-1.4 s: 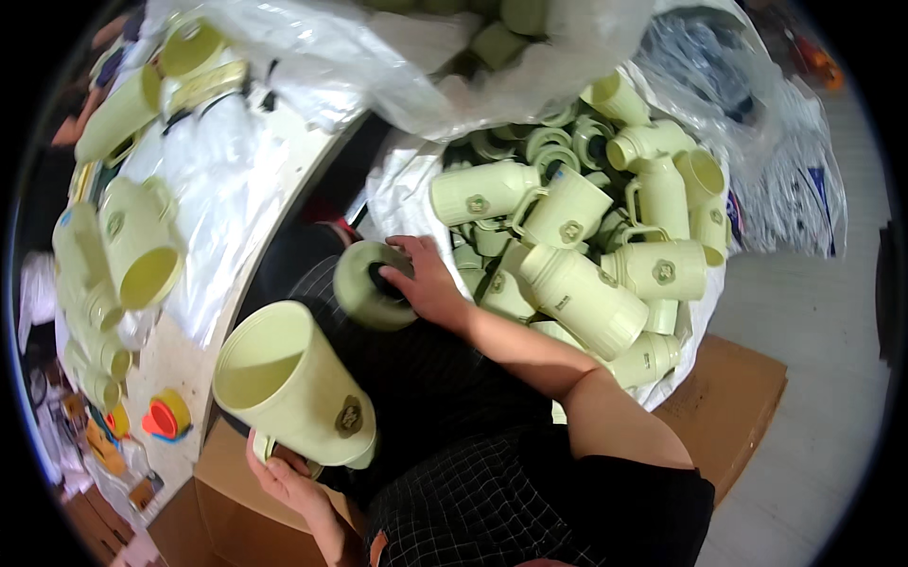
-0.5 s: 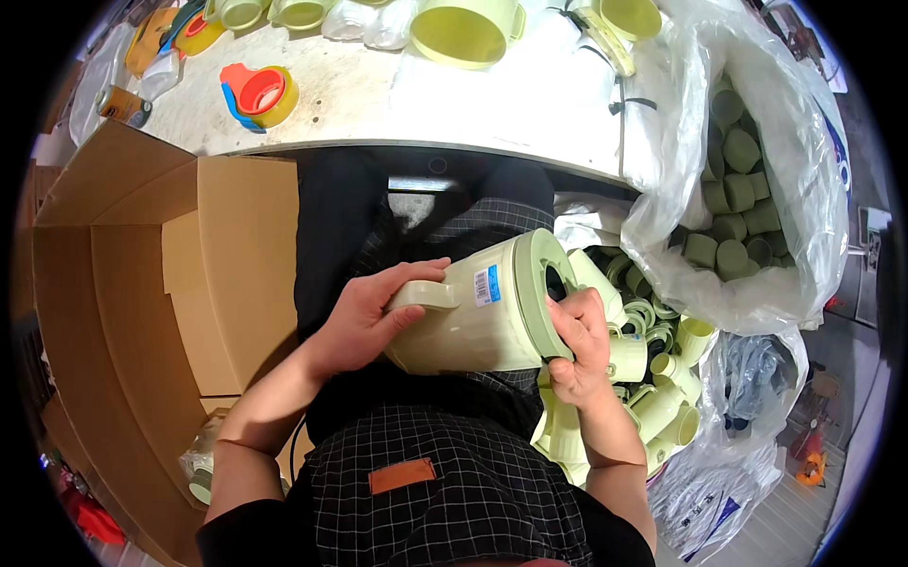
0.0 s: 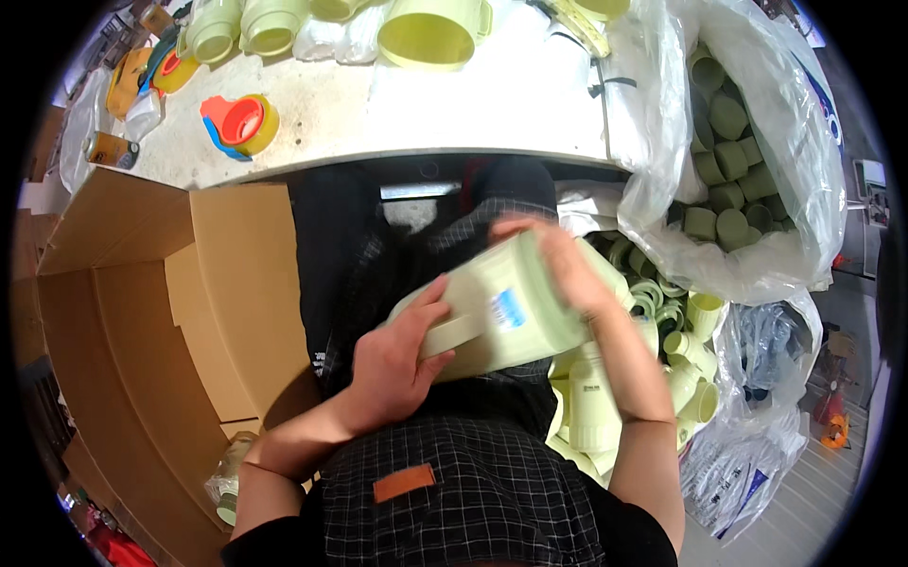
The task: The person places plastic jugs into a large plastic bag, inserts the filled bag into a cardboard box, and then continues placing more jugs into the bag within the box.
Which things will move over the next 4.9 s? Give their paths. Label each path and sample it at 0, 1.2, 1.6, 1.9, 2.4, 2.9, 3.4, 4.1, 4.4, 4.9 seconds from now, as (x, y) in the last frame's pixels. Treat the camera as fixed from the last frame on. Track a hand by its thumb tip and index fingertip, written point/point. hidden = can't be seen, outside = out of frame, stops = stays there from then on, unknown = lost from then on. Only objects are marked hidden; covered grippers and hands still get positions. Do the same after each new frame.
pale green plastic jug: (480, 315) (466, 275) (466, 275) (423, 285) (240, 424) (288, 442) hidden hidden hidden hidden
pale green plastic jug: (430, 28) (430, 28) (430, 28) (430, 28) (430, 28) (430, 28) (339, 173) (394, 161) (411, 194) (433, 257)
green ring-shaped jug base: (550, 291) (542, 221) (542, 221) (470, 229) hidden hidden hidden hidden hidden hidden
green cup-shaped cap: hidden hidden hidden hidden hidden hidden hidden (676, 164) (577, 196) (463, 286)
clear plastic bag: hidden (514, 137) (494, 186) (442, 250) (240, 416) (287, 436) hidden hidden hidden hidden
left hand: (448, 347)/(447, 299) (507, 173)/(505, 156) (433, 187)/(428, 177) (376, 360)/(363, 319) (218, 451)/(222, 442) (264, 441)/(258, 436) (330, 263)/(343, 232) (292, 178)/(311, 161) (302, 200)/(324, 189) (422, 157)/(414, 195)
right hand: (542, 233)/(504, 224) (507, 195)/(510, 181) (559, 253)/(555, 255) (444, 367)/(440, 327) (388, 382)/(350, 354) (436, 128)/(463, 82) (528, 186)/(563, 148) (680, 172)/(683, 164) (606, 207)/(582, 144) (546, 279)/(565, 256)

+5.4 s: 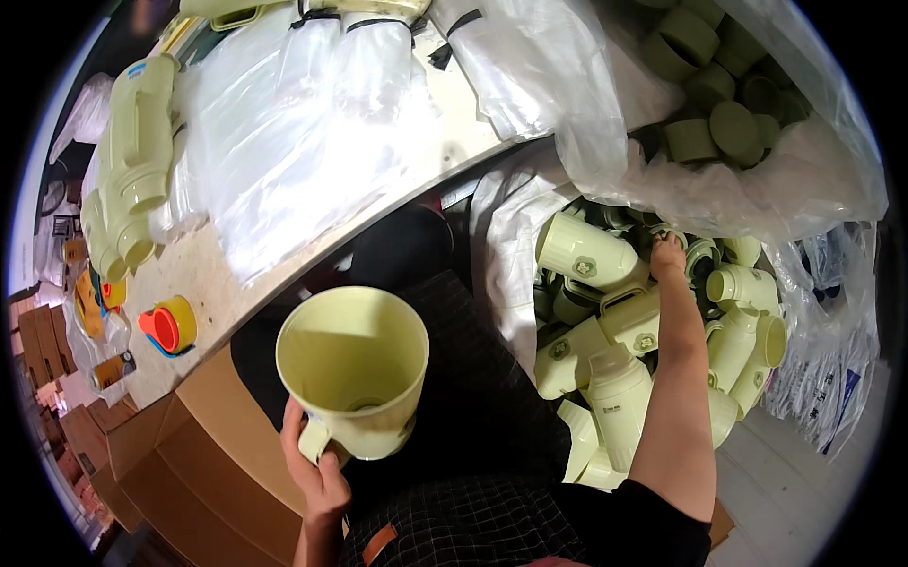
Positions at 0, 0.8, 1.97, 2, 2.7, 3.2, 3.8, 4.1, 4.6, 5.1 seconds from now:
pale green plastic jug: (353, 371) (353, 419) (350, 463) (345, 471) (348, 431) (359, 422) (325, 462) (218, 510) (305, 491) (306, 512)
green ring-shaped jug base: (664, 241) (482, 331) (390, 429) (381, 443) (414, 373) (411, 370) (378, 373) (186, 397) hidden hidden
green cup-shaped cap: (376, 442) (344, 480) hidden hidden (302, 476) (311, 477) (265, 549) outside (307, 510) (310, 525)
clear plastic bag: hidden hidden hidden hidden (333, 181) (377, 230) (428, 318) (286, 392) (338, 458) hidden
left hand: (325, 453)/(293, 403) (308, 462)/(304, 411) (364, 462)/(319, 421) (341, 450)/(294, 414) (307, 186)/(309, 188) (299, 247)/(321, 254) (360, 466)/(305, 427) (271, 504)/(237, 501) (317, 483)/(327, 477) (214, 479)/(201, 476)
right hand: (654, 247)/(656, 240) (463, 381)/(468, 340) (392, 471)/(384, 399) (393, 494)/(376, 423) (419, 395)/(402, 345) (377, 233)/(373, 202) (444, 405)/(444, 383) (380, 504)/(337, 465) (388, 466)/(357, 445) (680, 304)/(703, 296)

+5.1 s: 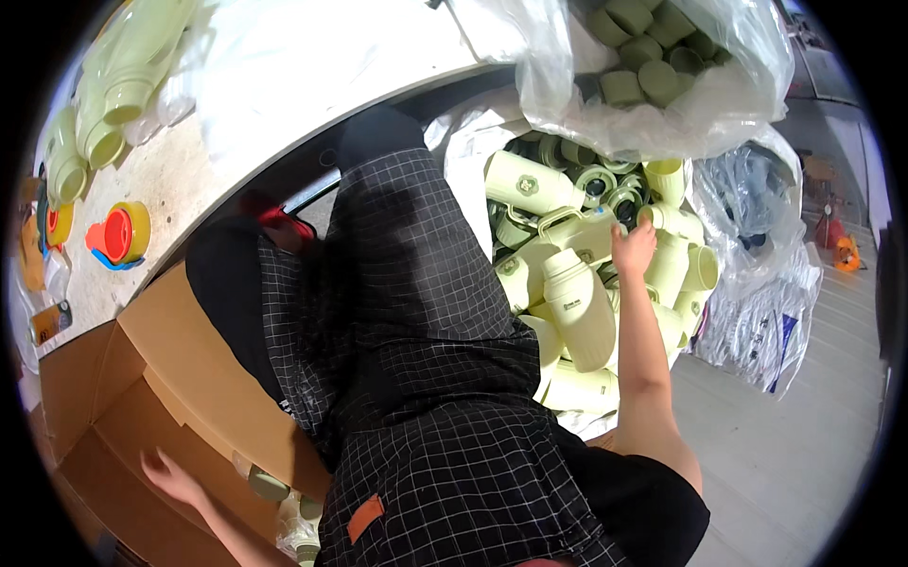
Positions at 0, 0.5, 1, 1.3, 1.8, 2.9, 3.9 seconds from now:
pale green plastic jug: (582, 235) (557, 248) (300, 280) (316, 266) (284, 277) (393, 274) (377, 323)
green ring-shaped jug base: hidden hidden hidden hidden hidden (453, 177) (451, 270)
green cup-shaped cap: hidden hidden hidden (445, 219) (443, 231) (337, 376) (309, 345)
left hand: (155, 449)/(141, 448) (512, 185)/(504, 117) (194, 321)/(207, 300) (209, 309)/(224, 286) (178, 356)/(182, 326) (321, 325)/(317, 277) (374, 357)/(346, 317)
right hand: (616, 225)/(636, 219) (605, 194)/(628, 195) (496, 241)/(504, 219) (505, 174)/(451, 168) (456, 231)/(429, 194) (487, 261)/(480, 168) (369, 158)/(365, 225)

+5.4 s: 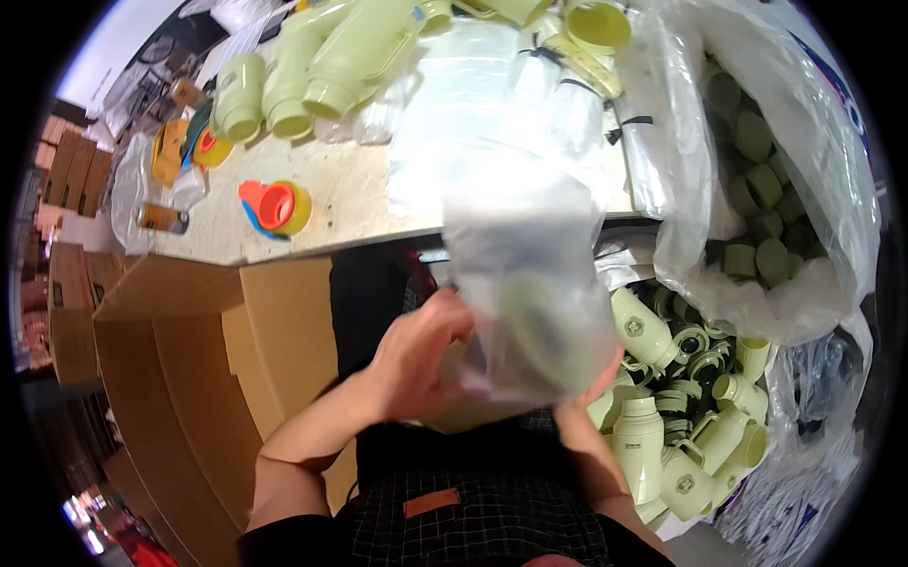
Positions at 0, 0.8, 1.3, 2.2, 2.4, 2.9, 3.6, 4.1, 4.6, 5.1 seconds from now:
pale green plastic jug: (490, 361) (233, 400) (273, 411) hidden hidden hidden hidden hidden (264, 397) (264, 397)
pale green plastic jug: (638, 449) (638, 449) (638, 449) (449, 344) (451, 329) (436, 337) (500, 351) (501, 343) (510, 346) (499, 375)
green ring-shaped jug base: hidden hidden hidden hidden hidden hidden hidden (632, 360) (574, 378) (558, 367)
green cup-shaped cap: hidden (252, 473) (263, 409) stops
green cup-shaped cap: hidden hidden hidden hidden hidden (566, 352) (500, 396) (453, 423) hidden hidden
clear plastic bag: (525, 291) (232, 395) (277, 422) hidden hidden hidden hidden hidden (262, 387) (262, 387)
left hand: (486, 356)/(475, 308) (223, 440)/(234, 429) (263, 398)/(271, 402) (372, 370)/(385, 347) (361, 351)/(375, 335) (361, 337)/(382, 325) (486, 298)/(504, 263) (467, 388)/(476, 326) (468, 385)/(491, 343) (450, 397)/(460, 357)
right hand: (581, 338)/(589, 322) (367, 512)/(309, 480) (714, 374)/(725, 364) (618, 345)/(606, 340) (579, 344)/(565, 349) (608, 349)/(591, 297) (640, 406)/(648, 397) (650, 353)/(639, 343) (563, 383)/(590, 353) (553, 428)/(562, 362)

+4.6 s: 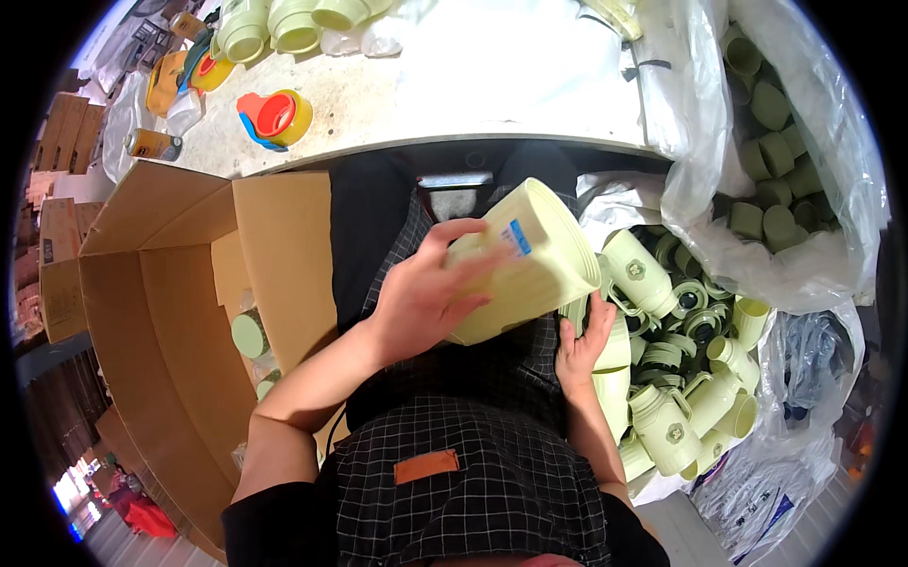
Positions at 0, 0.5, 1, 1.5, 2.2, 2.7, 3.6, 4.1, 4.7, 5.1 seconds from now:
pale green plastic jug: (514, 265) (490, 294) (483, 292) (500, 277) (502, 265) (502, 265) (175, 326) (260, 258) (234, 258) (234, 258)
pale green plastic jug: outside outside outside outside outside outside outside outside (405, 248) (391, 284)
green ring-shaped jug base: (579, 305) (572, 272) (554, 275) (571, 247) (586, 219) (586, 219) hidden hidden hidden hidden
green cup-shaped cap: hidden hidden hidden hidden (423, 284) (304, 348) (206, 403) (255, 264) (225, 243) (225, 243)
clear plastic bag: hidden hidden hidden hidden (522, 92) (545, 157) (173, 318) (262, 256) (237, 274) (237, 274)
left hand: (470, 297)/(498, 249) (452, 305)/(463, 263) (456, 313)/(451, 256) (481, 345)/(485, 278) (512, 68)/(517, 76) (491, 118)/(499, 121) (172, 366)/(168, 354) (254, 265)/(261, 274) (298, 213)/(325, 201) (352, 256)/(355, 234)
right hand: (566, 311)/(596, 282) (563, 346)/(575, 272) (554, 311)/(560, 247) (565, 263)/(571, 217) (584, 155)/(585, 142) (617, 165)/(616, 165) (362, 422)/(306, 379) (418, 195)/(397, 159) (494, 297)/(558, 209) (649, 327)/(656, 326)

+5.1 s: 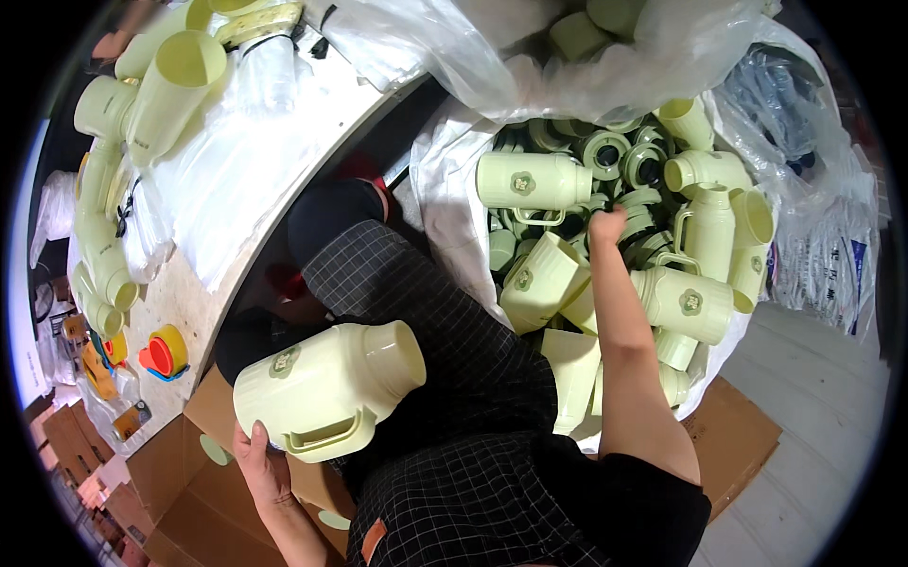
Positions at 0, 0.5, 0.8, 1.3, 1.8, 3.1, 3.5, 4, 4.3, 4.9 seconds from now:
pale green plastic jug: (326, 390) (328, 375) (317, 346) (310, 322) (325, 322) (340, 346) (372, 351) (383, 351) (386, 357) (403, 363)
green ring-shaped jug base: hidden hidden hidden hidden hidden (594, 233) (358, 281) (323, 352) (326, 356) (394, 329)
green cup-shaped cap: hidden hidden hidden (408, 257) (487, 279) (346, 438) (335, 446) (324, 440) (318, 437) (306, 431)
left hand: (258, 422)/(257, 396) (253, 402)/(260, 378) (240, 389)/(249, 362) (239, 380)/(251, 353) (247, 389)/(256, 361) (276, 406)/(278, 373) (301, 409)/(304, 374) (342, 425)/(316, 392) (335, 421)/(297, 384) (334, 461)/(314, 459)
right hand: (596, 214)/(603, 204) (567, 237)/(576, 221) (555, 45)/(551, 18) (418, 194)/(405, 181) (511, 264)/(488, 224) (582, 236)/(595, 221) (408, 344)/(365, 278) (355, 399)/(326, 336) (354, 401)/(322, 338) (337, 283)/(337, 276)

